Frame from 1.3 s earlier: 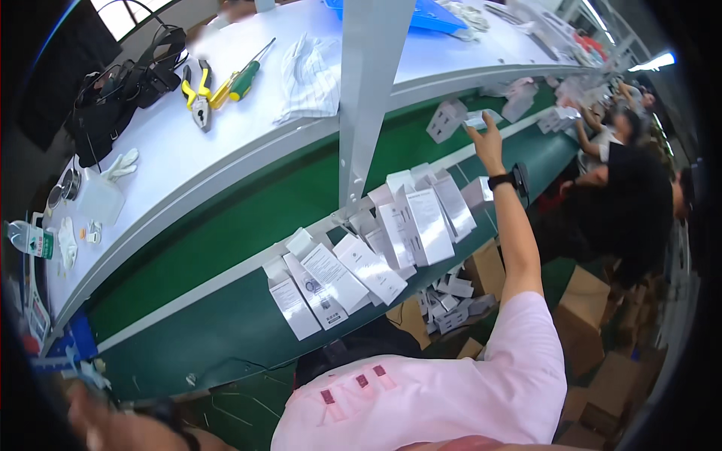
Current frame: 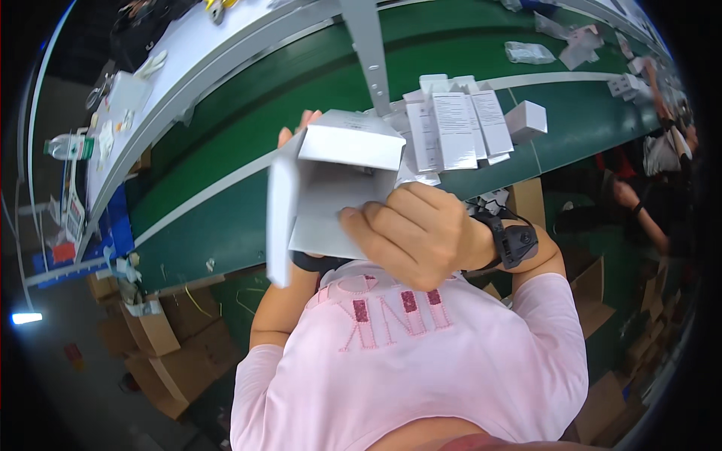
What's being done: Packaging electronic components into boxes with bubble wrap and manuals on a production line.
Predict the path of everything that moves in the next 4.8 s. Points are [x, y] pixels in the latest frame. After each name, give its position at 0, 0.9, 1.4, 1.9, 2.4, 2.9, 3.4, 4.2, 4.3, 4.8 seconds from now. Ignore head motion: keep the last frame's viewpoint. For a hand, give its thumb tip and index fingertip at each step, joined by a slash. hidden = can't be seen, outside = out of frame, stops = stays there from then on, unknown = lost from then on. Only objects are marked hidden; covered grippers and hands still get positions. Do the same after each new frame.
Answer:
white printed product box: [338, 186] [260, 217] [255, 230] [251, 214] [251, 214] [251, 214] [251, 214] [251, 214] [256, 219] [253, 231]
bubble-wrapped blue handheld fan: [528, 52] [505, 52] [515, 58] [515, 46] [269, 166] [175, 235] [155, 246] [253, 206] [239, 212] [241, 220]
left hand: [345, 161]/[304, 119] [250, 213]/[249, 213] [243, 229]/[233, 229] [361, 192]/[323, 130] [325, 193]/[347, 142] [253, 244]/[233, 197] [222, 248]/[196, 216] [242, 196]/[248, 204] [250, 195]/[256, 203] [247, 216]/[264, 214]
right hand: [391, 240]/[361, 211] [521, 55]/[511, 43] [502, 60]/[501, 57] [535, 41]/[532, 34] [332, 200]/[314, 139] [227, 241]/[207, 222] [208, 248]/[176, 237] [261, 171]/[268, 153] [257, 195]/[256, 164] [257, 199]/[265, 195]

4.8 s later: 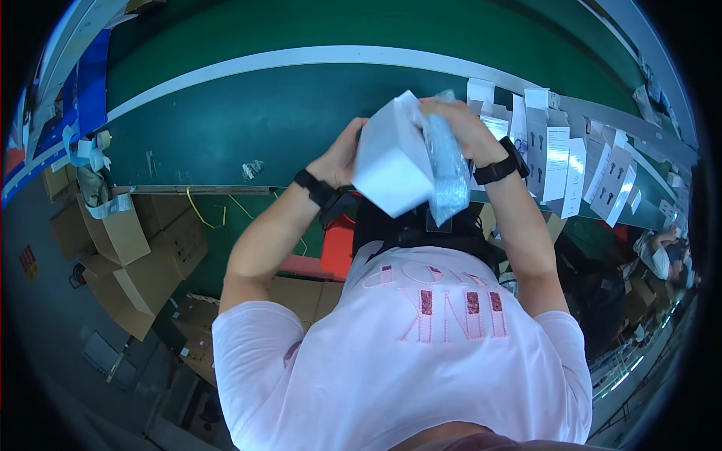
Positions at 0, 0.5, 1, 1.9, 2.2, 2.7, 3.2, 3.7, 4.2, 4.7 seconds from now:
white printed product box: [395, 156] [347, 168] [378, 199] [258, 179] [305, 183] [407, 254] [422, 249] [419, 256] [446, 234] [667, 243]
bubble-wrapped blue handheld fan: [447, 163] [518, 182] [488, 112] [261, 179] [301, 161] [356, 184] [428, 218] hidden hidden hidden
small clear accessory bag: hidden hidden hidden [382, 136] [407, 109] hidden hidden hidden hidden hidden
left hand: [371, 119]/[399, 129] [355, 127]/[394, 154] [380, 151]/[377, 144] [220, 207]/[223, 170] [248, 171]/[269, 138] [363, 172]/[418, 163] [406, 270]/[390, 160] [416, 251]/[427, 194] [442, 247]/[458, 172] [420, 65]/[358, 50]
right hand: [420, 113]/[416, 106] [539, 102]/[507, 95] [624, 61]/[590, 47] [384, 128]/[396, 97] [417, 99]/[418, 90] [417, 257]/[398, 241] [533, 217]/[499, 159] [460, 232]/[440, 202] [464, 259]/[491, 178] [658, 230]/[667, 247]

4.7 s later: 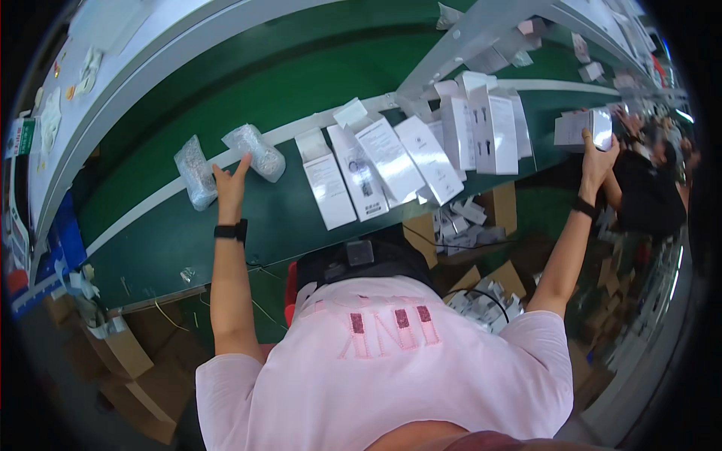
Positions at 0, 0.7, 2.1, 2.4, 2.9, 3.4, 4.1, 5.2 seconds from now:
white printed product box: [600, 129] [539, 111] stops
bubble-wrapped blue handheld fan: [256, 152] [256, 152] [256, 152] [256, 152] [259, 140] [193, 235] [218, 296] [183, 231]
white printed product box: hidden [475, 55] [247, 253] [234, 251] [255, 246] [226, 252] [226, 252] [238, 272]
white printed product box: hidden [508, 34] [314, 216] [348, 176] [337, 175] stops
left hand: [248, 156]/[216, 164] [310, 157]/[281, 139] [277, 272]/[240, 237] [219, 224]/[251, 223] [258, 249]/[242, 230] [222, 275]/[216, 223] [225, 296]/[253, 273] [208, 244]/[216, 254]
right hand: [585, 126]/[610, 132] [498, 41]/[512, 37] [297, 168]/[350, 158] [333, 134]/[360, 118] [269, 158]/[282, 136] [210, 248]/[212, 194] [214, 330]/[169, 330] [187, 181]/[184, 172]

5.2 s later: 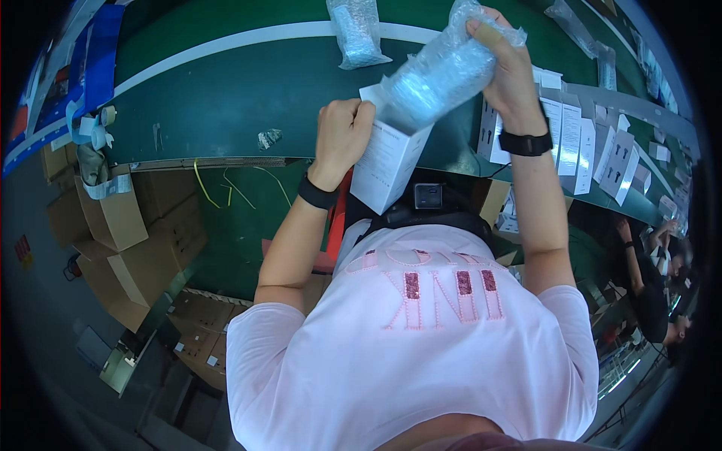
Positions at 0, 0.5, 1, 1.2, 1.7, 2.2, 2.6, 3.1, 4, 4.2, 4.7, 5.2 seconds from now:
bubble-wrapped blue handheld fan: [446, 73] [424, 141] [393, 153] [333, 111] [455, 94] hidden hidden hidden hidden hidden hidden hidden
white printed product box: [390, 156] [400, 174] [402, 150] [334, 132] [450, 142] [468, 205] [472, 184] [461, 182] [565, 180] [657, 215] [636, 167] [636, 167]
small clear accessory bag: [431, 65] [431, 65] [431, 65] [433, 68] [545, 23] hidden hidden hidden hidden hidden hidden hidden
bubble-wrapped blue handheld fan: hidden hidden hidden hidden hidden hidden hidden hidden [581, 16] outside [538, 12] [631, 89]
left hand: [367, 105]/[359, 121] [394, 132]/[399, 130] [363, 132]/[381, 111] [290, 123]/[312, 108] [380, 71]/[443, 84] [475, 153]/[477, 133] [463, 219]/[479, 144] [471, 183]/[464, 112] [576, 127]/[579, 86] [505, 1]/outside [519, 12]/outside [590, 106]/[595, 68]
right hand: [492, 30]/[491, 19] [445, 136]/[431, 109] [427, 143]/[424, 125] [436, 50]/[448, 29] [576, 3]/outside [501, 178]/[484, 172] [510, 163]/[486, 107] [512, 169]/[494, 144] [613, 199]/[621, 170] [665, 247]/[665, 243] [623, 186]/[619, 192] [634, 142]/[655, 127]

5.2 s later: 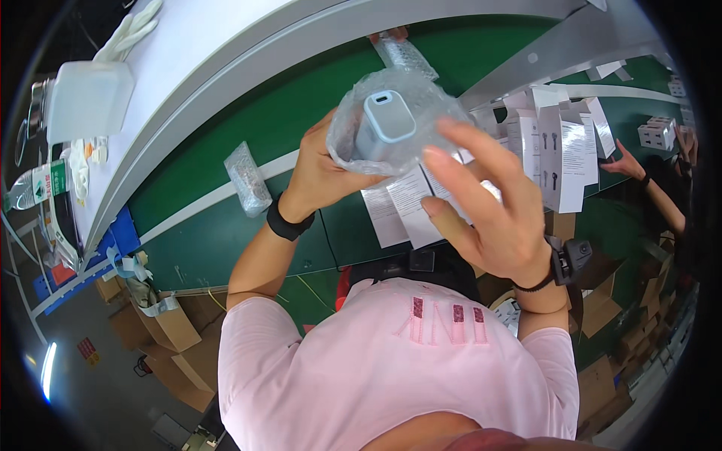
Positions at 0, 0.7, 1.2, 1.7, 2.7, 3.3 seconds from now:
bubble-wrapped blue handheld fan: [389, 122] [363, 93] [440, 210] [450, 270] [373, 284] [390, 191]
white printed product box: [384, 216] [384, 216] [384, 216] [384, 216] [342, 254] [335, 262]
left hand: [390, 173]/[377, 114] [356, 115]/[356, 96] [401, 241]/[409, 202] [355, 214]/[355, 206] [309, 215]/[341, 211] [292, 219]/[321, 216]
right hand: [437, 194]/[432, 157] [453, 190]/[474, 137] [439, 243]/[427, 219] [490, 215]/[471, 203] [367, 239]/[365, 230] [451, 125]/[410, 110]

